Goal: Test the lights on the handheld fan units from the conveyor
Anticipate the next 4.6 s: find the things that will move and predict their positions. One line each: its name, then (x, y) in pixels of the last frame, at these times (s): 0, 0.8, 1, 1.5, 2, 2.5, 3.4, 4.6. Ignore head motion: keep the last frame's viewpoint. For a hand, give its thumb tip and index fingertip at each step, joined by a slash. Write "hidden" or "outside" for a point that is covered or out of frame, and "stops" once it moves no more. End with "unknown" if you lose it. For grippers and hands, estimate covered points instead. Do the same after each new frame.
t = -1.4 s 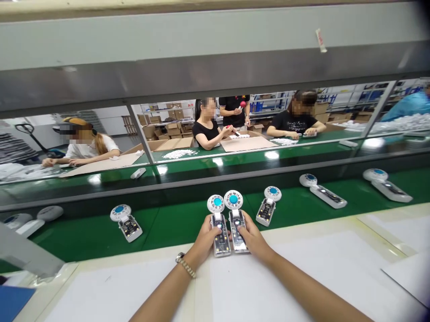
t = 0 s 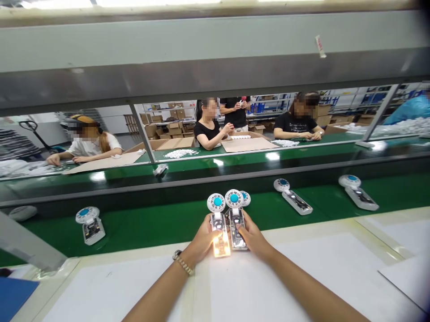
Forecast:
white handheld fan with blue center: (219, 225) (217, 227) (218, 227) (219, 227) (219, 226) (212, 242) (199, 209) (133, 218)
white handheld fan with blue center: (236, 220) (235, 222) (235, 222) (237, 222) (239, 221) (259, 228) (186, 220) (186, 220)
white handheld fan with blue center: (293, 197) (293, 197) (293, 197) (293, 197) (293, 197) (293, 197) (293, 197) (198, 207)
white handheld fan with blue center: (358, 193) (358, 193) (358, 193) (358, 193) (358, 193) (358, 193) (283, 202) (263, 206)
left hand: (225, 230)/(222, 216) (226, 235)/(219, 216) (225, 234)/(219, 216) (226, 234)/(220, 216) (225, 232)/(221, 216) (213, 211)/(222, 227) (217, 222)/(212, 207) (204, 216)/(198, 207)
right hand: (236, 222)/(234, 210) (233, 227)/(231, 213) (232, 228)/(231, 213) (233, 229)/(232, 214) (234, 227)/(234, 213) (259, 201)/(247, 219) (290, 203)/(299, 194) (254, 215)/(254, 210)

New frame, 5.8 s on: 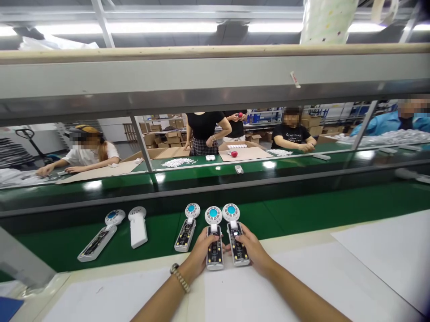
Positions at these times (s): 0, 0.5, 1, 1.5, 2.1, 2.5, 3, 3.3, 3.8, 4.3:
left hand: (219, 237)/(216, 230) (220, 239)/(217, 229) (221, 240)/(217, 228) (222, 241)/(218, 227) (223, 241)/(218, 229) (223, 241)/(218, 228) (224, 244)/(218, 229) stops

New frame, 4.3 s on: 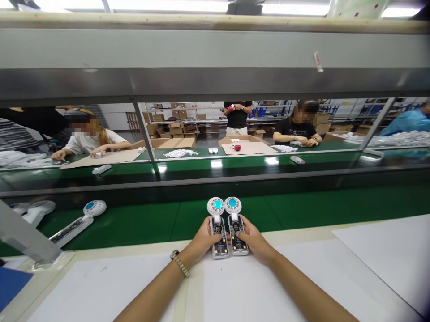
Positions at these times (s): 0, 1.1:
white handheld fan with blue center: (218, 228) (211, 241)
white handheld fan with blue center: (236, 226) (250, 238)
left hand: (225, 234)/(219, 218) (207, 209)/(222, 234)
right hand: (235, 230)/(232, 216) (254, 207)/(240, 227)

